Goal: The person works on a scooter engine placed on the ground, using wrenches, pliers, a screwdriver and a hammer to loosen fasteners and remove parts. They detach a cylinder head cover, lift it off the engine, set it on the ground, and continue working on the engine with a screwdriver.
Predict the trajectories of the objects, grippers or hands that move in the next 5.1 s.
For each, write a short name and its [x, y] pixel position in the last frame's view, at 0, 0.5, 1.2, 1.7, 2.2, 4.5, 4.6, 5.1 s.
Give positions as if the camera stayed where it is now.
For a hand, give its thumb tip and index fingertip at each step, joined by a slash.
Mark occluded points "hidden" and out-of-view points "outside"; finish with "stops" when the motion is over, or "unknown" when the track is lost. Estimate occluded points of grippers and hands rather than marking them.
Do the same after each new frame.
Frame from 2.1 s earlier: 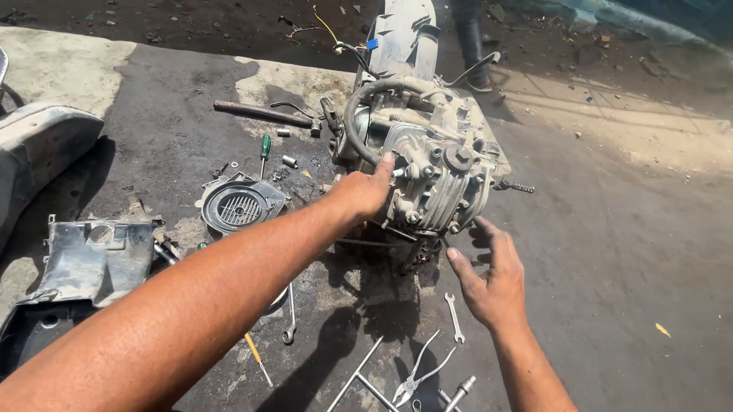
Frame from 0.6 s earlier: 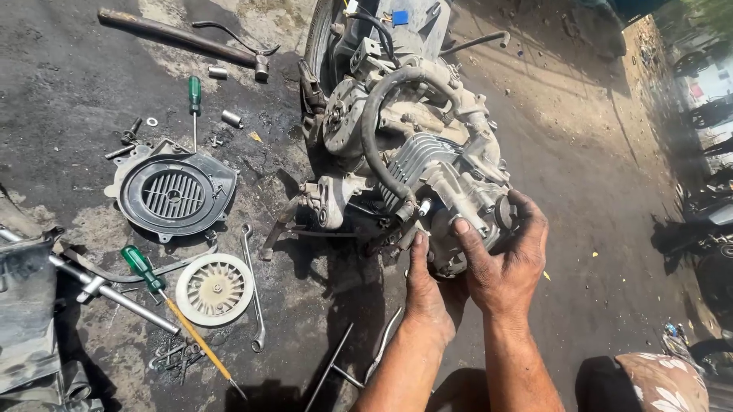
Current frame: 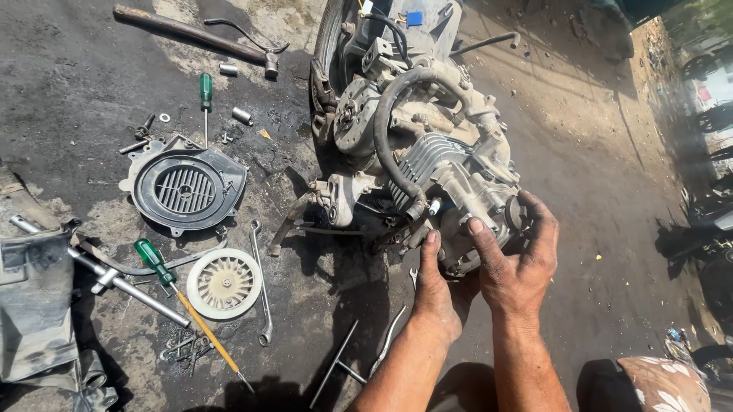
ball-peen hammer with wooden handle: [200, 37] [200, 37] [200, 37] [200, 37] [200, 37] hidden outside [609, 44]
ribbed metal cylinder head cover: [481, 223] [496, 235] [495, 212] [497, 251] [504, 219] stops
left hand: [428, 234]/[462, 230] [410, 242]/[453, 234] [408, 216]/[455, 218] [428, 255]/[465, 262] [371, 255]/[377, 272] unknown
right hand: [474, 221]/[521, 195] [545, 266]/[570, 226] [419, 411]/[417, 399] [497, 285]/[501, 276] [471, 114]/[479, 58] [499, 82]/[491, 42] [491, 90]/[482, 47] [612, 89]/outside

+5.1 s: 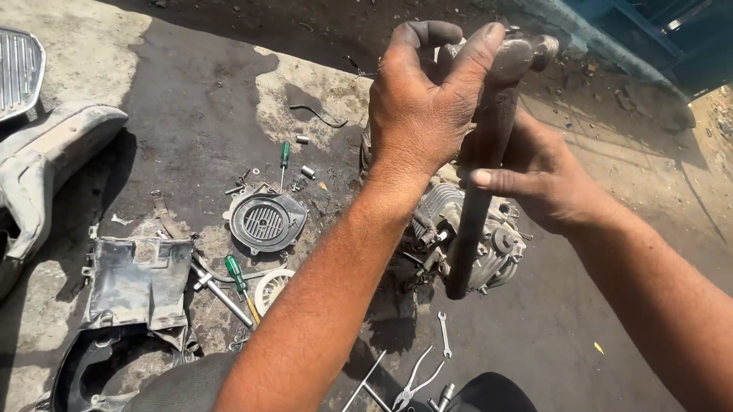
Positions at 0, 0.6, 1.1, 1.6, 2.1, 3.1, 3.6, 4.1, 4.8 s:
ball-peen hammer with wooden handle: [486, 154] [457, 196] [425, 180] [392, 159] [429, 209] [404, 172] [383, 146] [396, 172] [367, 169]
ribbed metal cylinder head cover: [495, 252] [465, 255] [471, 248] stops
left hand: [496, 45]/[457, 44] [415, 267]/[451, 271] [429, 255]/[461, 251] [431, 259]/[461, 255] [430, 259]/[459, 257] [435, 258]/[466, 254] [436, 260]/[465, 254] [430, 260]/[461, 254] [434, 261]/[458, 253]
right hand: [487, 176]/[463, 118] [490, 213]/[488, 184] [463, 194]/[453, 170] [441, 176]/[420, 154] [472, 202]/[443, 198] [459, 184]/[428, 167] [439, 166]/[409, 144] [453, 183]/[422, 168] [436, 191]/[402, 185]

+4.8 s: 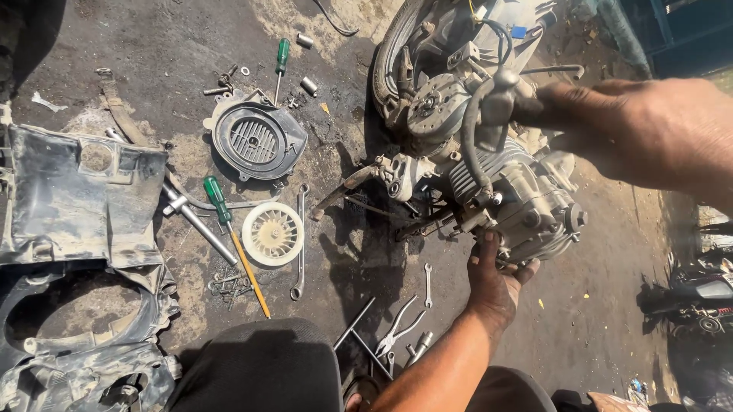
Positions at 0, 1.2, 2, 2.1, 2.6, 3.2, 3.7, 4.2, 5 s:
ball-peen hammer with wooden handle: [533, 111] [534, 166] [557, 182] [543, 178] [676, 153] [481, 334] [489, 315] [499, 315] [472, 313]
ribbed metal cylinder head cover: [541, 227] [539, 230] [538, 235] [531, 236] [525, 242] [633, 236] [635, 212] [623, 229] [599, 221]
left hand: [489, 234]/[496, 224] [491, 240]/[494, 232] [486, 239]/[490, 226] [484, 238]/[487, 230] [477, 247]/[482, 240] [610, 279]/[612, 213] [590, 245]/[679, 197] [582, 255]/[665, 215] [570, 236]/[652, 203]
right hand: [563, 158]/[520, 140] [584, 160]/[553, 151] [577, 168]/[524, 160] [568, 179]/[526, 164] [663, 197]/[688, 134] [495, 309]/[483, 297] [509, 287]/[494, 271] [522, 289]/[504, 267] [504, 293]/[465, 266]

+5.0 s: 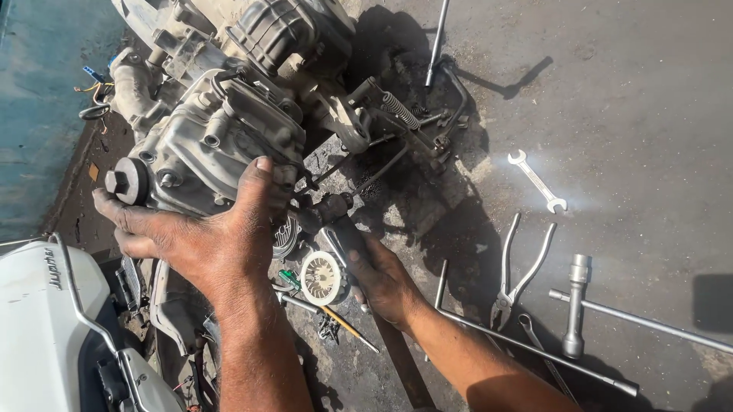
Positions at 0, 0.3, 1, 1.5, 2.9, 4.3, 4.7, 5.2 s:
ball-peen hammer with wooden handle: [369, 292] [365, 297] [350, 296] [358, 284] [178, 97] [158, 102] [176, 107] [453, 215]
ribbed metal cylinder head cover: [192, 166] [195, 168] [186, 172] [194, 180] [117, 207] [97, 225] [91, 233] [89, 234]
left hand: [256, 164]/[83, 196] [257, 168]/[89, 200] [253, 180]/[90, 214] [256, 182]/[93, 211] [214, 204]/[13, 227] [190, 217]/outside [181, 223]/outside [190, 235]/outside
right hand: [347, 253]/[340, 245] [343, 261]/[332, 257] [330, 271]/[325, 260] [335, 274]/[329, 256] [133, 139]/[118, 67] [99, 161]/[79, 76] [121, 183]/[93, 97] [407, 209]/[423, 163]

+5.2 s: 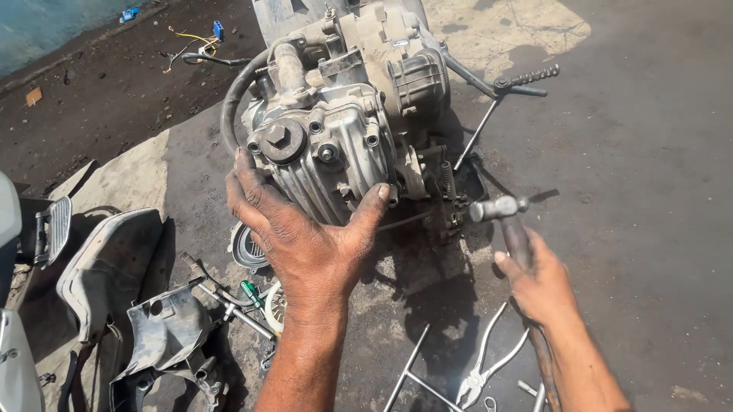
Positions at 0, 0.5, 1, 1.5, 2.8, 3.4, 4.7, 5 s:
ball-peen hammer with wooden handle: [527, 275] [585, 270] stops
ribbed metal cylinder head cover: [323, 160] [328, 182] [346, 173] [346, 174] [357, 159] [348, 159] [345, 163] [347, 166]
left hand: [384, 196]/[239, 153] [253, 194]/[260, 170] [298, 223]/[339, 215] [318, 212]/[356, 189] [358, 205]/[388, 166] [350, 207]/[379, 167] [339, 210]/[380, 169] [337, 210]/[381, 168]
right hand: [498, 254]/[519, 223] [418, 248]/[447, 180] [312, 217]/[373, 127] [336, 204]/[369, 128] [334, 195]/[347, 124] [332, 194]/[342, 127] [330, 195]/[343, 131] [331, 196]/[349, 127]

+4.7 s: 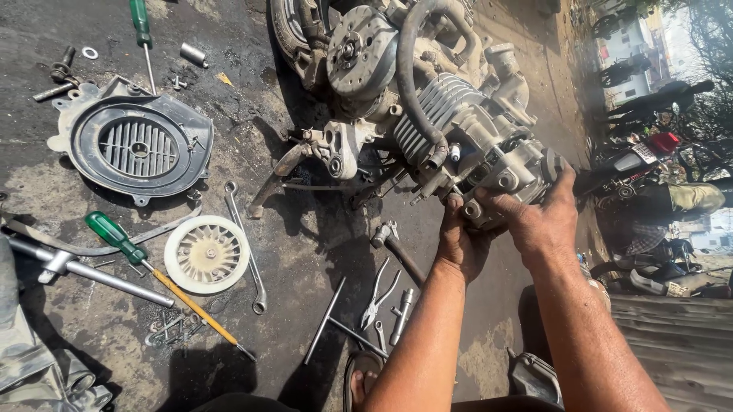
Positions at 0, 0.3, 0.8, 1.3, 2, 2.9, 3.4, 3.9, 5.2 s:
ribbed metal cylinder head cover: [518, 183] [517, 186] [522, 191] [532, 204] [550, 252] [390, 304] [383, 294] [375, 291] [369, 278]
thin dark gasket piece: hidden hidden hidden hidden [479, 199] [450, 270] [524, 186] [443, 243] hidden
left hand: [446, 200]/[489, 187] [448, 200]/[488, 186] [454, 204]/[492, 186] [470, 218]/[503, 192] [518, 254]/[464, 207] [386, 288]/[377, 276] [383, 279]/[364, 267] [366, 272]/[358, 264] [347, 266]/[340, 238]
right hand: [485, 196]/[541, 162] [485, 198]/[549, 165] [491, 205]/[554, 166] [497, 218]/[564, 174] [540, 268]/[571, 237] [454, 298]/[437, 257] [521, 199]/[518, 188] [452, 263]/[448, 257] [393, 342]/[408, 302]

